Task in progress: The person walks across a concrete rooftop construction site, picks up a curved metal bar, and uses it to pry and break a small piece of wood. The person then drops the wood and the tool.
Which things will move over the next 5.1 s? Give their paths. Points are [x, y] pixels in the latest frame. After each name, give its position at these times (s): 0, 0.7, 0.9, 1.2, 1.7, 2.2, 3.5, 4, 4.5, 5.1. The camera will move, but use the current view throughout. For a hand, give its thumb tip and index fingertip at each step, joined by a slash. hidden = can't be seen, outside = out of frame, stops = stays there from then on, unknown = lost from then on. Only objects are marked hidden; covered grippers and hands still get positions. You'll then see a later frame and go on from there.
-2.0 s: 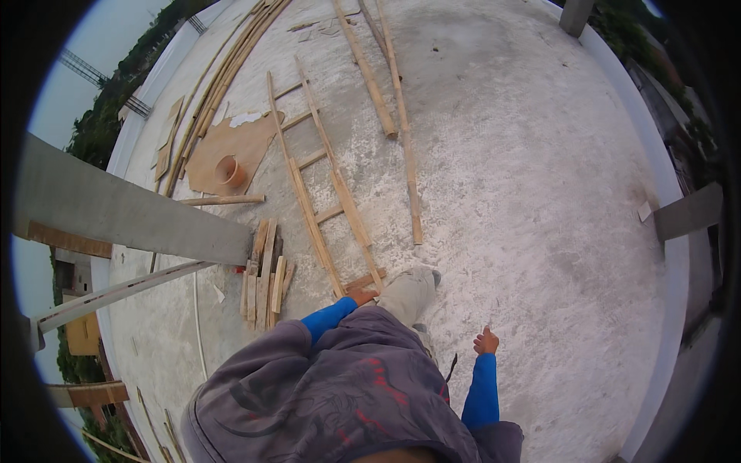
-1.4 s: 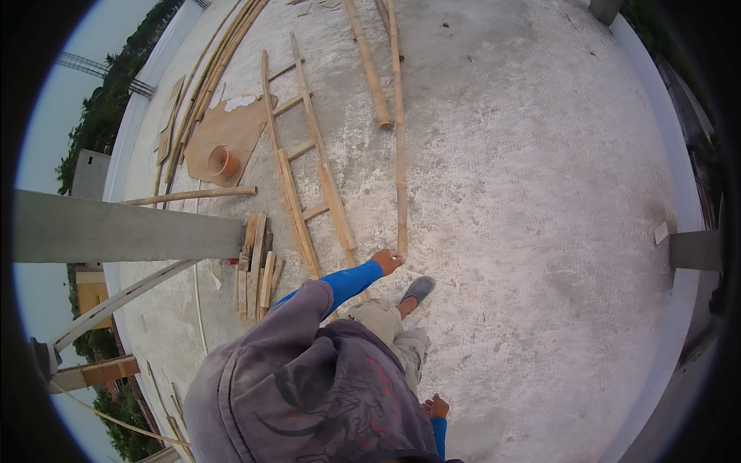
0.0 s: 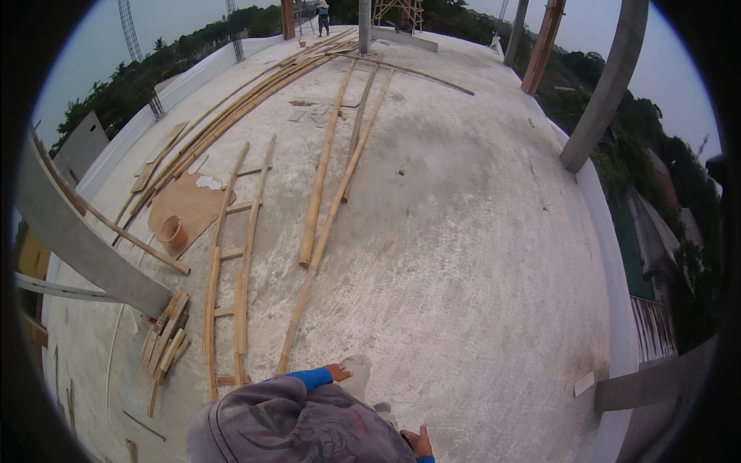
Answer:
left hand: [351, 373]/[343, 365] [383, 268]/[374, 272] [405, 227]/[399, 232] [419, 205]/[414, 210] [424, 161]/[420, 165] [433, 106]/[431, 110] [419, 73]/[417, 75] [415, 69]/[413, 71] [406, 44]/[405, 46] [409, 43]/[408, 46]
right hand: [426, 424]/[403, 430] [470, 304]/[470, 312] [468, 278]/[469, 286] [495, 235]/[498, 241] [491, 156]/[491, 161] [477, 143]/[479, 147] [456, 86]/[458, 88] [444, 58]/[444, 60] [438, 59]/[439, 61] [430, 39]/[430, 41]

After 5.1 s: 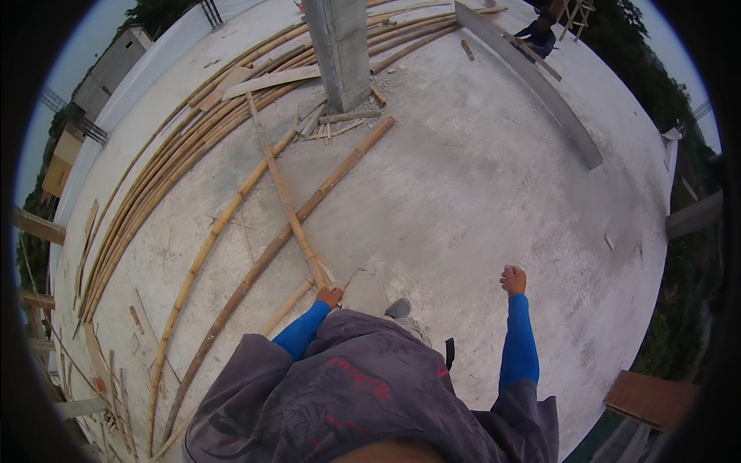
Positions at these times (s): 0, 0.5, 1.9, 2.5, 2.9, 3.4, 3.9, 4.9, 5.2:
left hand: [343, 290]/[339, 293] [376, 224]/[368, 227] [408, 79]/[406, 82] [401, 27]/[399, 31] [410, 43]/[406, 46] [423, 25]/[420, 29] [421, 23]/[421, 25] [417, 21]/[415, 24] [418, 12]/[416, 15]
right hand: [506, 266]/[505, 268] [467, 298]/[472, 297] [476, 71]/[476, 78] [468, 50]/[468, 56] [473, 47]/[475, 51] [476, 26]/[477, 30] [477, 36]/[479, 39] [470, 20]/[471, 24] [466, 15]/[468, 20]

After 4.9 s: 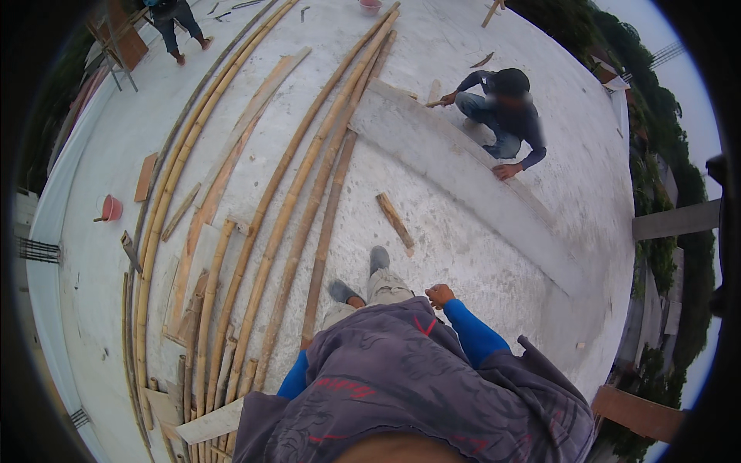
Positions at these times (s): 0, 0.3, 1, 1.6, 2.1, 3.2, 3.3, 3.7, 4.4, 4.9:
left hand: [319, 336]/[318, 334] [305, 310]/[304, 310] [317, 326]/[318, 325] [312, 315]/[314, 315] [325, 318]/[324, 318] [328, 324]/[329, 325] [328, 325]/[329, 326] [329, 325]/[329, 328] [346, 311]/[344, 312] [337, 318]/[334, 321]
right hand: [425, 291]/[428, 295] [417, 285]/[420, 287] [420, 298]/[424, 299] [418, 289]/[422, 291] [424, 290]/[429, 292] [427, 286]/[431, 287] [426, 285]/[430, 284] [427, 278]/[431, 278] [427, 270]/[430, 268] [438, 274]/[443, 279]

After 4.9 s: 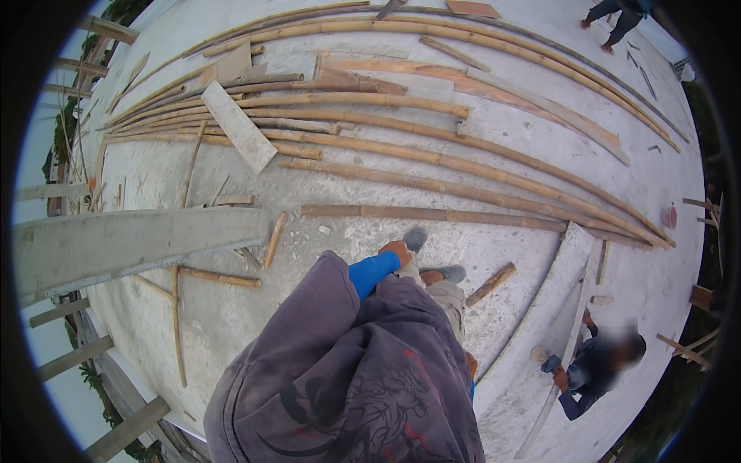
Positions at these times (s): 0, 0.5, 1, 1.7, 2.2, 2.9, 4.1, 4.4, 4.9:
left hand: [409, 256]/[402, 252] [404, 253]/[399, 252] [393, 255]/[387, 253] [396, 242]/[390, 243] [392, 245]/[387, 248] [365, 273]/[363, 272] [265, 344]/[266, 344] [240, 324]/[243, 324] [249, 330]/[253, 330]
right hand: [461, 349]/[455, 353] [476, 338]/[474, 338] [486, 324]/[485, 324] [479, 325]/[479, 325] [486, 321]/[485, 322] [480, 317]/[481, 316] [334, 317]/[342, 313] [291, 312]/[299, 308] [359, 310]/[363, 311]

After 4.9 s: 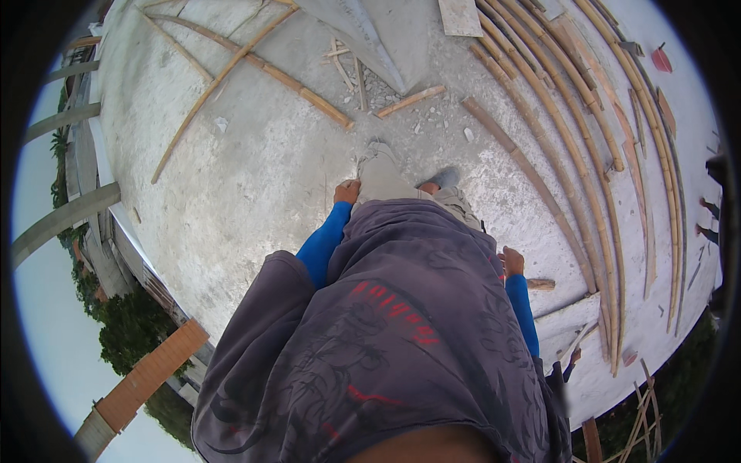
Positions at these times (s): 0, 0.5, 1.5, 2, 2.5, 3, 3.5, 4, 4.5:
small curved metal bar: hidden hidden hidden hidden hidden [382, 118] [384, 119] [346, 139] [346, 140]
left hand: [360, 180]/[358, 181] [366, 186]/[365, 187] [314, 217]/[316, 219] [277, 171]/[282, 172] [351, 153]/[354, 155] [370, 132]/[375, 136] [359, 133]/[364, 136] [352, 138]/[358, 142] [352, 140]/[361, 141]
right hand: [505, 247]/[501, 248] [503, 228]/[502, 229] [423, 159]/[433, 162] [350, 148]/[365, 148] [395, 140]/[402, 144] [392, 123]/[396, 123] [389, 124]/[393, 123] [356, 142]/[359, 143] [371, 103]/[372, 100]

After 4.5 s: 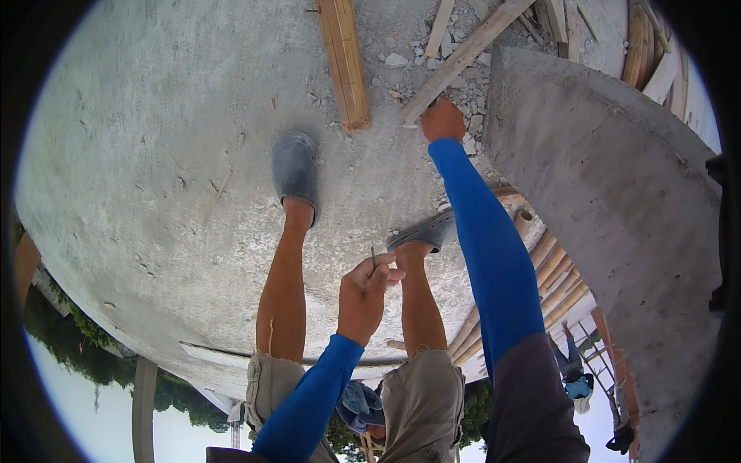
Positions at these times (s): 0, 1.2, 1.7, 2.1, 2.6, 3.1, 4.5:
short squared piece of wood: [467, 56] [467, 192] [587, 73] [516, 28] stops
left hand: [386, 265]/[391, 258] [381, 246]/[395, 270] [385, 242]/[398, 251] [381, 248]/[389, 242] [336, 331]/[342, 311] [349, 313]/[357, 304] [366, 283]/[376, 277]
right hand: [431, 112]/[436, 107] [505, 269]/[501, 251] [654, 152]/[650, 125] [493, 247]/[525, 217] [422, 413]/[429, 396] [372, 212]/[387, 195] [419, 231]/[438, 217]

